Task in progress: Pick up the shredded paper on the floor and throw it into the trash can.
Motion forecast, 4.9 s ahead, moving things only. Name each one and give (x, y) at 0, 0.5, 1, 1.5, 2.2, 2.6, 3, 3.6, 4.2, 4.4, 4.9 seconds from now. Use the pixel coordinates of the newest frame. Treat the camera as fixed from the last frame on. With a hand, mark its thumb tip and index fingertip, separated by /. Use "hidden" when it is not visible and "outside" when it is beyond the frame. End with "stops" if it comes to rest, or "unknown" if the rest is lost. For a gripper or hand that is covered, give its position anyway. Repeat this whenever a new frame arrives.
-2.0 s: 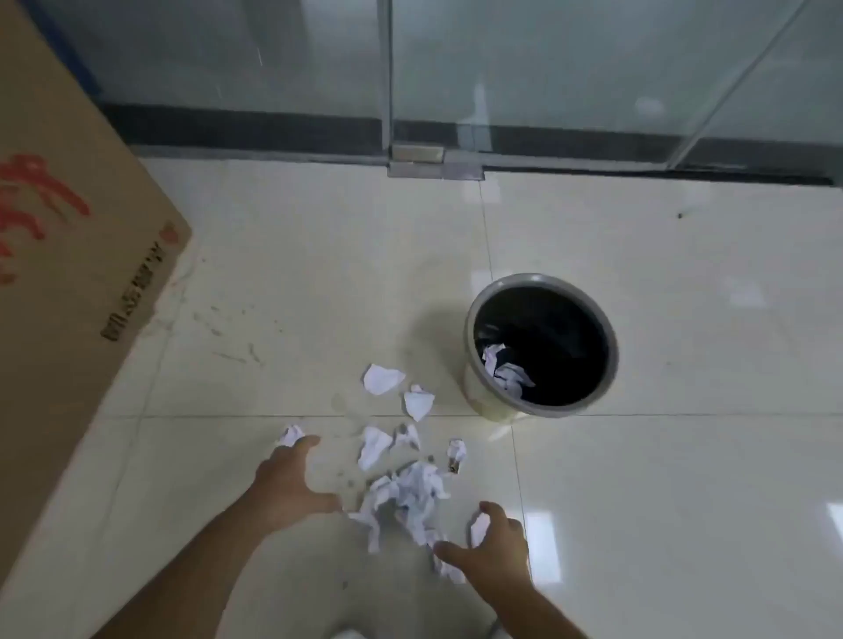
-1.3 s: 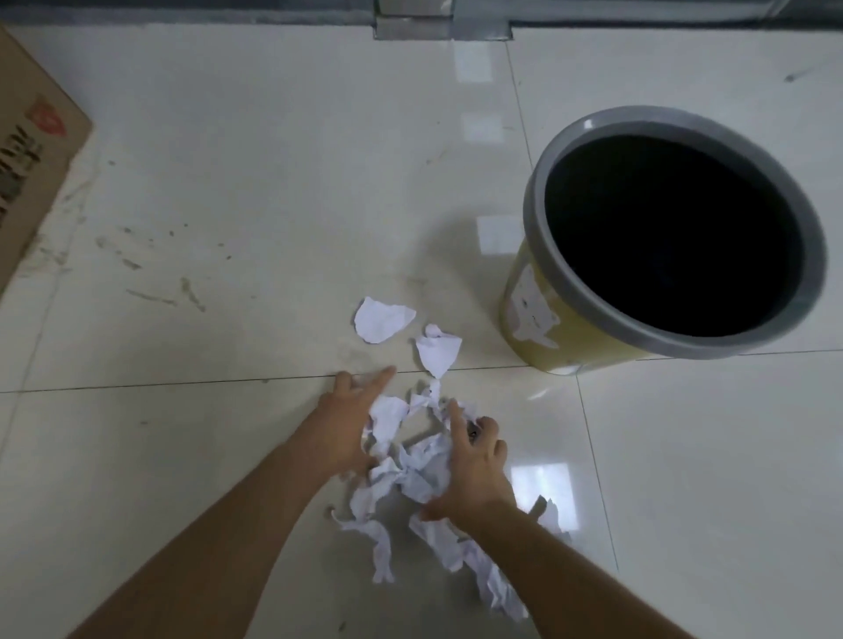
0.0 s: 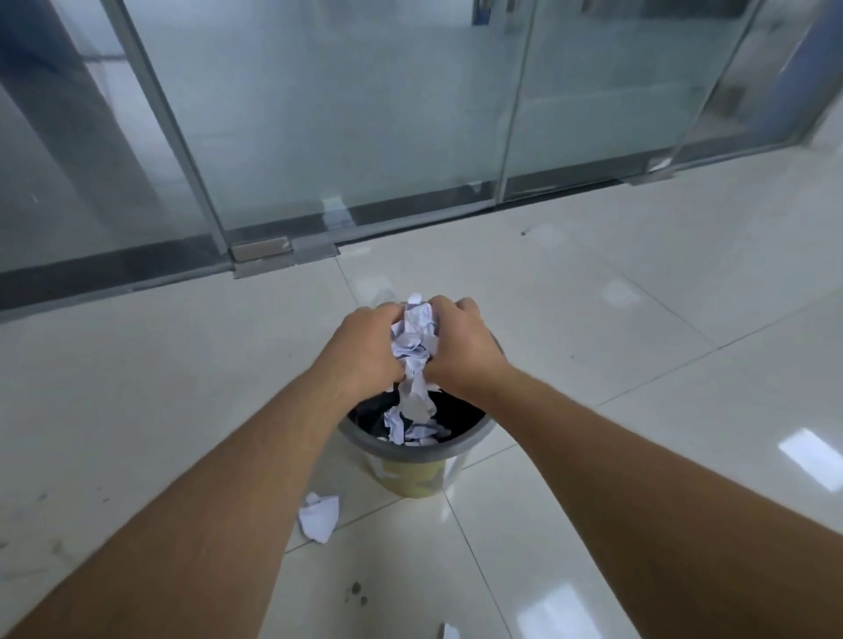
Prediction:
large bunch of shredded white paper: (415, 343) (408, 414) (408, 414) (408, 414) (408, 414) (408, 414) (408, 414) (408, 414) (408, 414) (408, 414) hidden
small bunch of white paper scraps: outside outside outside outside outside outside outside (329, 599) (373, 320) (399, 314) (396, 400)
left hand: (400, 361)/(408, 331) (392, 398)/(404, 319) (391, 403)/(400, 379) (313, 492)/(305, 452) (318, 573)/(312, 553) (305, 577)/(302, 566) (318, 604)/(315, 599) (316, 610)/(324, 601) (363, 322)/(375, 317) (388, 320)/(400, 317) (389, 366)/(389, 331)
right hand: (430, 358)/(424, 330) (451, 383)/(435, 320) (386, 356)/(395, 307) (294, 561)/(300, 529) outside outside outside outside/(330, 585) (353, 361)/(378, 296) (384, 356)/(402, 299) (417, 385)/(427, 316)

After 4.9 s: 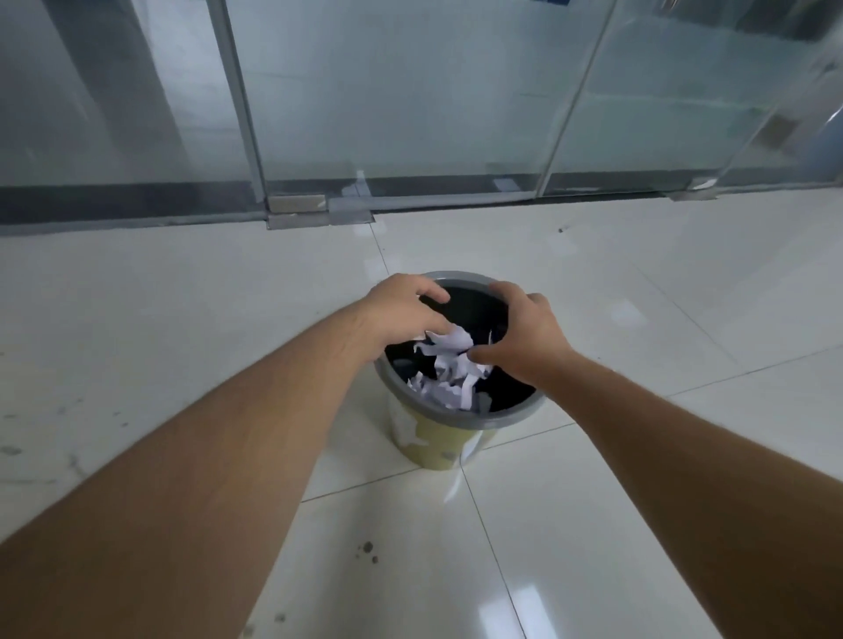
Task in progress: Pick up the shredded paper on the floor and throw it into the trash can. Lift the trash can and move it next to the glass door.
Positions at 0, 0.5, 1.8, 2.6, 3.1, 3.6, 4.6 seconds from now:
yellow trash can with gray rim: (456, 369) (456, 369) (456, 369) (456, 369) (456, 339) hidden hidden
twisted white paper strip: outside outside (428, 275) hidden hidden hidden hidden
left hand: (449, 326)/(450, 292) (313, 580)/(299, 519) (423, 302)/(418, 298) (393, 326)/(371, 302) (370, 336)/(364, 296) unknown
right hand: (473, 350)/(491, 282) (307, 483)/(309, 443) (457, 291)/(472, 245) (527, 346)/(557, 320) (560, 351)/(557, 316) unknown

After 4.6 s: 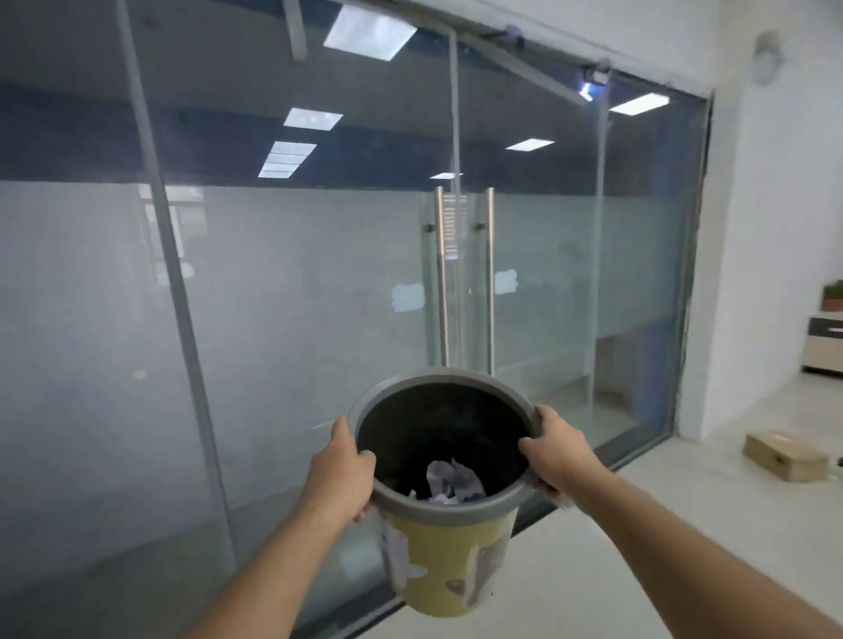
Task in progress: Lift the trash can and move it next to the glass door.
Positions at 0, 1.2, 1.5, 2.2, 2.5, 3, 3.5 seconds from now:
yellow trash can with gray rim: (447, 481) (618, 399) (612, 376) (639, 351) (630, 352) (617, 351) (612, 451)
left hand: (361, 451)/(353, 415) (560, 375)/(550, 353) (563, 355)/(555, 337) (599, 340)/(596, 327) (593, 341)/(587, 328) (585, 345)/(577, 333) (580, 452)/(569, 437)
right hand: (532, 444)/(526, 419) (686, 388)/(681, 378) (673, 367)/(669, 360) (683, 348)/(680, 344) (671, 350)/(669, 346) (654, 350)/(655, 347) (647, 461)/(648, 453)

